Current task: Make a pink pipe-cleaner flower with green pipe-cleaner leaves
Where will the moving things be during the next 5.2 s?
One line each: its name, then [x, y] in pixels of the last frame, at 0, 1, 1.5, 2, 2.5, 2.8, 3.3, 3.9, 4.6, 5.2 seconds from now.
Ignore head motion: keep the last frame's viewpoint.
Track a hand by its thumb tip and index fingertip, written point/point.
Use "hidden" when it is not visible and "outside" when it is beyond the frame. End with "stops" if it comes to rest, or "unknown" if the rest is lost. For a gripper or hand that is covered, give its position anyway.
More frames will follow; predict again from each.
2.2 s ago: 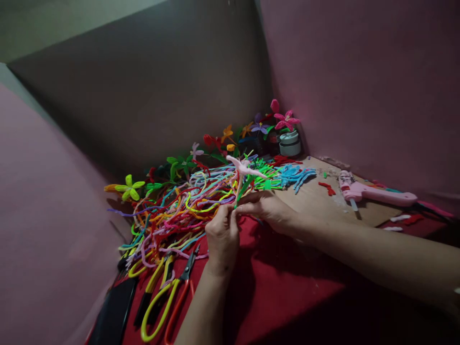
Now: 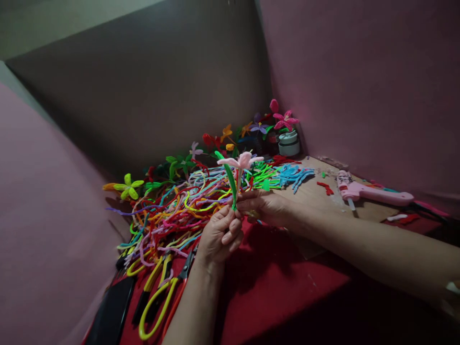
right hand: [238, 207]/[232, 201] [236, 206]/[231, 208] [238, 207]/[234, 205] [239, 203]/[235, 201] [237, 205]/[233, 210] [237, 205]/[232, 204] [239, 203]/[236, 203] [235, 207]/[231, 210] [238, 206]/[232, 203] [237, 203]/[234, 211]

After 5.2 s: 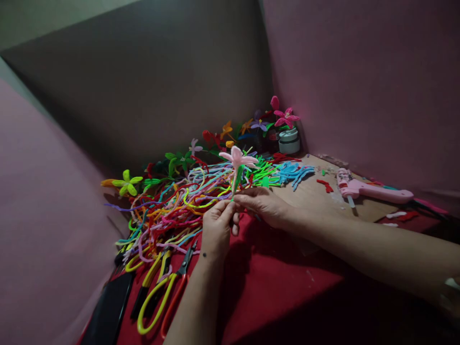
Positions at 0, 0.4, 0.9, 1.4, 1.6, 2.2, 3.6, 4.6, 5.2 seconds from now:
pink pipe-cleaner flower with green leaf: [237, 170] [234, 169] [234, 172] [234, 171] [236, 170] [240, 173] [247, 178] [245, 176] [245, 174]
right hand: [237, 199]/[233, 207] [235, 200]/[234, 200] [235, 203]/[238, 203] [237, 206]/[236, 198] [236, 203]/[235, 202] [239, 203]/[238, 205] [238, 209]/[238, 209] [236, 209]/[243, 214] [237, 201]/[241, 204]

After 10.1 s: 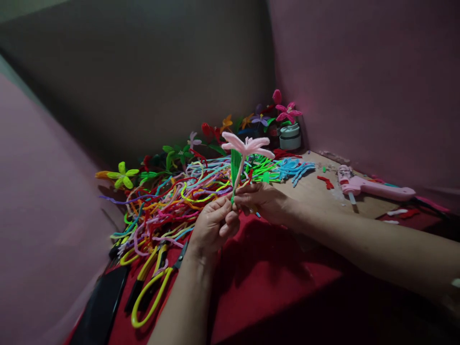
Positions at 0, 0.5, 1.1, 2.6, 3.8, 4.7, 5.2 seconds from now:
pink pipe-cleaner flower with green leaf: [241, 163] [243, 163] [240, 166] [246, 164] [243, 166] [227, 180] [230, 182]
left hand: [234, 202]/[236, 207] [230, 190]/[235, 198] [213, 194]/[207, 185] [240, 203]/[239, 206] [239, 207]/[238, 204] [241, 201]/[236, 203] [237, 200]/[234, 206]
right hand: [235, 199]/[234, 200] [236, 193]/[239, 198] [237, 195]/[246, 202] [240, 195]/[242, 198] [237, 195]/[238, 199] [231, 215]/[234, 216] [235, 216]/[228, 213]

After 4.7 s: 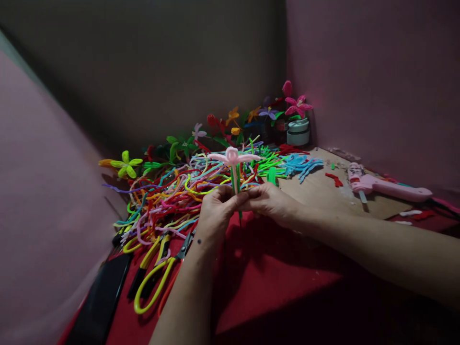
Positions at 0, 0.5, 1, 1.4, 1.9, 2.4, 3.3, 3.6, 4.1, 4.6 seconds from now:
pink pipe-cleaner flower with green leaf: [234, 172] [236, 174] [229, 176] [225, 177] [231, 171] [226, 174] [227, 177] [224, 178] [230, 176] [234, 172]
small roll of clear yellowish tape: hidden hidden hidden [260, 217] [259, 210] [259, 214] [259, 221] [258, 222] [256, 226] [256, 215]
left hand: [248, 193]/[242, 196] [243, 193]/[239, 199] [244, 196]/[243, 197] [239, 197]/[243, 196] [237, 188]/[237, 197] [248, 195]/[244, 198] [244, 202]/[242, 208] [239, 200]/[241, 200] [238, 200]/[237, 193] [240, 194]/[237, 187]
right hand: [237, 207]/[239, 209] [240, 208]/[233, 206] [240, 213]/[242, 217] [243, 217]/[254, 223] [239, 209]/[240, 215] [240, 210]/[236, 214] [242, 221]/[248, 225] [242, 220]/[253, 228] [238, 220]/[246, 221] [241, 210]/[240, 215]

